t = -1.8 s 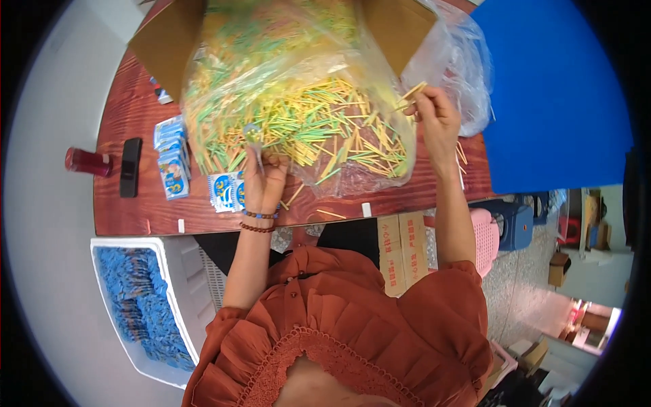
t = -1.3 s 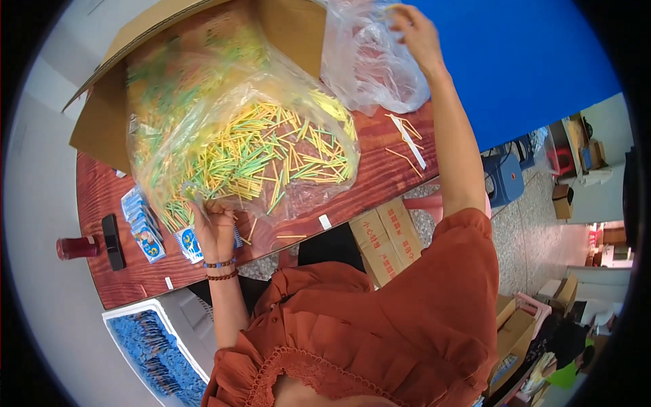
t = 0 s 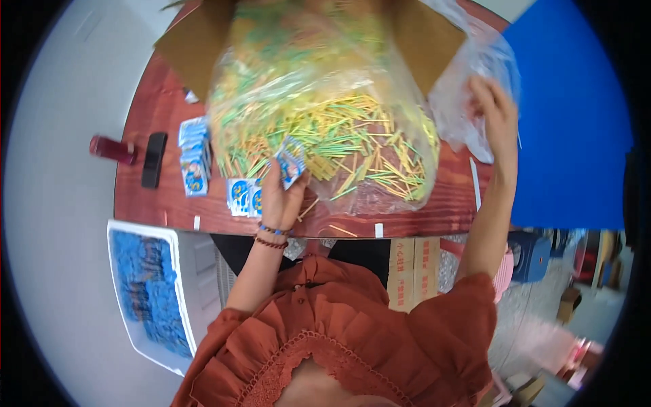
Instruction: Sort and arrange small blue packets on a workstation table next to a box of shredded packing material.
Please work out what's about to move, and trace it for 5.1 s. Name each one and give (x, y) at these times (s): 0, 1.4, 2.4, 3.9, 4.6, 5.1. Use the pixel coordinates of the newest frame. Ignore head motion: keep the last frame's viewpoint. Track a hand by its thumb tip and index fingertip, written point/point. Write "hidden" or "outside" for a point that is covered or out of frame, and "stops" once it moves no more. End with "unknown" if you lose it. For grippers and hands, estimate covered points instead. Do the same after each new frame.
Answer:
blue and white candy packet: (291, 161) (195, 177) (193, 184) stops
blue and white candy packet: hidden (271, 203) (271, 195) (275, 182) (278, 183) (285, 173)
left hand: (272, 160)/(288, 155) (203, 187)/(186, 180) (263, 188)/(263, 185) (261, 172)/(267, 171) (263, 174)/(270, 174) (268, 167)/(279, 170)
right hand: (467, 91)/(463, 87) (226, 169)/(235, 159) (287, 187)/(287, 186) (346, 137)/(341, 133) (353, 122)/(354, 119) (350, 115)/(342, 122)

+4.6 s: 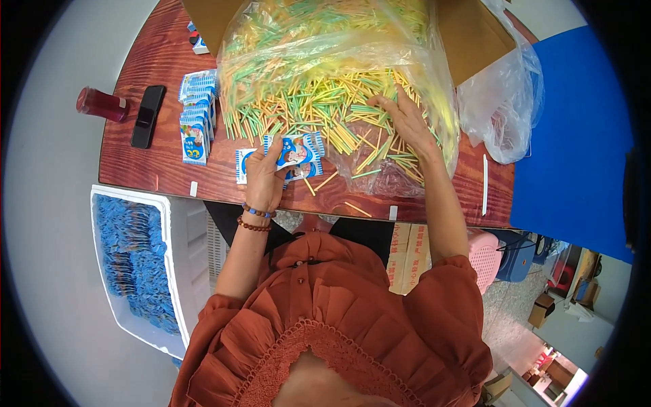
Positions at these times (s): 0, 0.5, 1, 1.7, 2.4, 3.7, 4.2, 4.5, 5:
blue and white candy packet: (294, 151) (304, 141) (324, 131) (328, 124) (325, 95) (200, 148) (194, 149) stops
bunch of green and yellow candy sticks: (380, 106) (385, 101) (386, 113) (363, 113) hidden hidden hidden hidden hidden
left hand: (277, 139)/(285, 140) (285, 132)/(297, 137) (304, 121)/(318, 127) (305, 114)/(323, 117) (295, 96)/(316, 86) (212, 159)/(189, 150) (210, 157)/(186, 150) (284, 144)/(281, 142) (282, 138)/(286, 135)
right hand: (382, 98)/(381, 94) (383, 91)/(372, 95) (388, 103)/(373, 95) (360, 113)/(354, 87) (333, 113)/(339, 98) (212, 140)/(216, 142) (312, 149)/(319, 140) (309, 144)/(310, 143) (316, 144)/(313, 147)

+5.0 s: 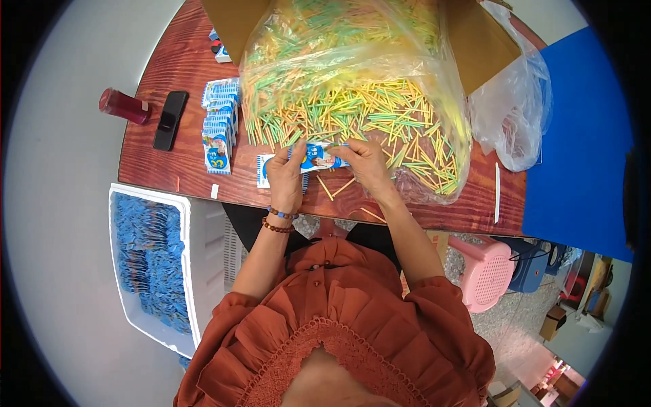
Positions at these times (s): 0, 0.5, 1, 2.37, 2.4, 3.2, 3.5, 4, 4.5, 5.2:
blue and white candy packet: (317, 157) (325, 157) (323, 160) (328, 153) (328, 153) (371, 160) (379, 166) (382, 121) (507, 120) (358, 140)
bunch of yellow and green candy sticks: hidden hidden hidden (404, 112) (404, 112) (380, 133) (378, 131) (424, 164) (438, 179) (421, 134)
left hand: (303, 145)/(307, 142) (307, 144)/(315, 144) (306, 146)/(315, 150) (307, 142)/(316, 146) (307, 142)/(317, 146) (357, 128)/(368, 129) (372, 139)/(379, 141) (377, 97)/(379, 103) (499, 89)/(496, 96) (338, 126)/(351, 133)
right hand: (335, 152)/(332, 155) (345, 168)/(340, 155) (368, 159)/(361, 149) (400, 111)/(397, 112) (400, 111)/(398, 112) (383, 145)/(368, 136) (380, 144)/(364, 132) (419, 164)/(411, 165) (431, 177)/(419, 176) (417, 131)/(407, 121)

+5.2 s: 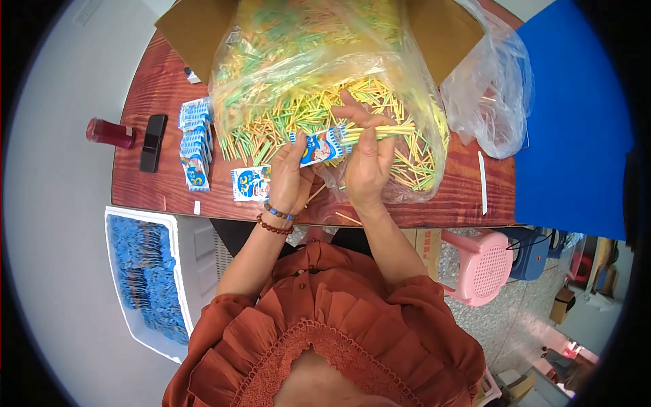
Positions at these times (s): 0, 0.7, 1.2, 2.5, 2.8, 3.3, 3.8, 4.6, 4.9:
blue and white candy packet: (320, 146) (310, 141) (300, 140) (310, 149) (310, 143) (305, 130) (198, 184) (196, 178) (194, 180)
bunch of yellow and green candy sticks: (376, 132) (330, 127) hidden hidden hidden hidden hidden hidden hidden
left hand: (299, 134)/(313, 140) (286, 136)/(300, 129) (276, 138)/(292, 129) (287, 143)/(305, 136) (287, 140)/(304, 130) (280, 139)/(298, 127) (195, 199)/(193, 190) (204, 195)/(185, 187) (238, 176)/(225, 162)
right hand: (371, 130)/(361, 121) (323, 128)/(315, 103) (364, 147)/(364, 142) (324, 141)/(333, 137) (328, 143)/(332, 130) (323, 131)/(322, 129) (205, 167)/(212, 168) (273, 170)/(280, 165) (273, 156)/(279, 158)

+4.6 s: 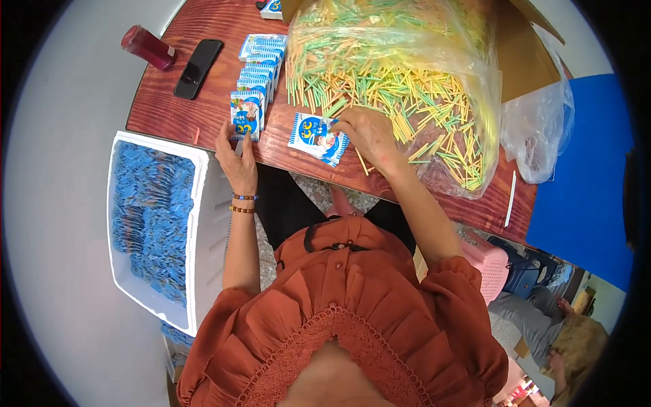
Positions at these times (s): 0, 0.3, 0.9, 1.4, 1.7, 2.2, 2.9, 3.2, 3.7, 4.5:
blue and white candy packet: (316, 135) (326, 131) (325, 124) (358, 130) (367, 132) (380, 129) (367, 125) (366, 126) (364, 129) (431, 100)
bunch of yellow candy sticks: hidden hidden hidden hidden hidden hidden hidden hidden (439, 93) (399, 130)
left hand: (249, 135)/(229, 122) (302, 124)/(291, 105) (312, 111)/(308, 109) (347, 118)/(350, 116) (348, 118)/(353, 119) (355, 111)/(366, 118) (344, 114)/(352, 122) (343, 114)/(352, 122) (340, 118)/(350, 121) (406, 77)/(414, 88)
right hand: (339, 128)/(345, 126) (347, 114)/(349, 118) (345, 107)/(345, 106) (372, 129)/(367, 127) (394, 131)/(385, 134) (388, 147)/(391, 132) (446, 90)/(448, 87) (434, 83)/(435, 82) (444, 98)/(443, 96) (395, 133)/(393, 141)

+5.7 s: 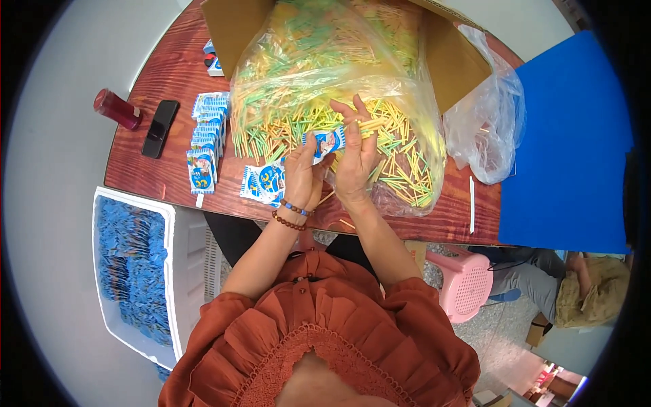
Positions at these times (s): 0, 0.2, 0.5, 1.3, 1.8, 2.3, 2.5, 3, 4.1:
blue and white candy packet: (325, 142) (325, 142) (323, 136) (251, 143) (200, 174) stops
blue and white candy packet: (267, 182) (267, 182) (267, 182) (267, 182) (267, 182) (275, 166) (280, 174) (306, 165) (311, 164)
bunch of yellow candy sticks: (366, 127) (347, 124) hidden hidden hidden hidden hidden hidden hidden
left hand: (309, 133)/(324, 136) (311, 134)/(326, 137) (308, 132)/(324, 134) (237, 163)/(245, 158) (212, 192)/(196, 184) (227, 182)/(210, 174) (281, 168)/(276, 160) (290, 155)/(293, 155) (286, 150)/(299, 156)
right hand: (358, 121)/(345, 111) (358, 125)/(346, 114) (351, 121)/(343, 110) (259, 135)/(254, 135) (242, 151)/(246, 140) (302, 160)/(310, 157) (301, 169)/(305, 170) (318, 163)/(316, 166) (386, 151)/(383, 137)

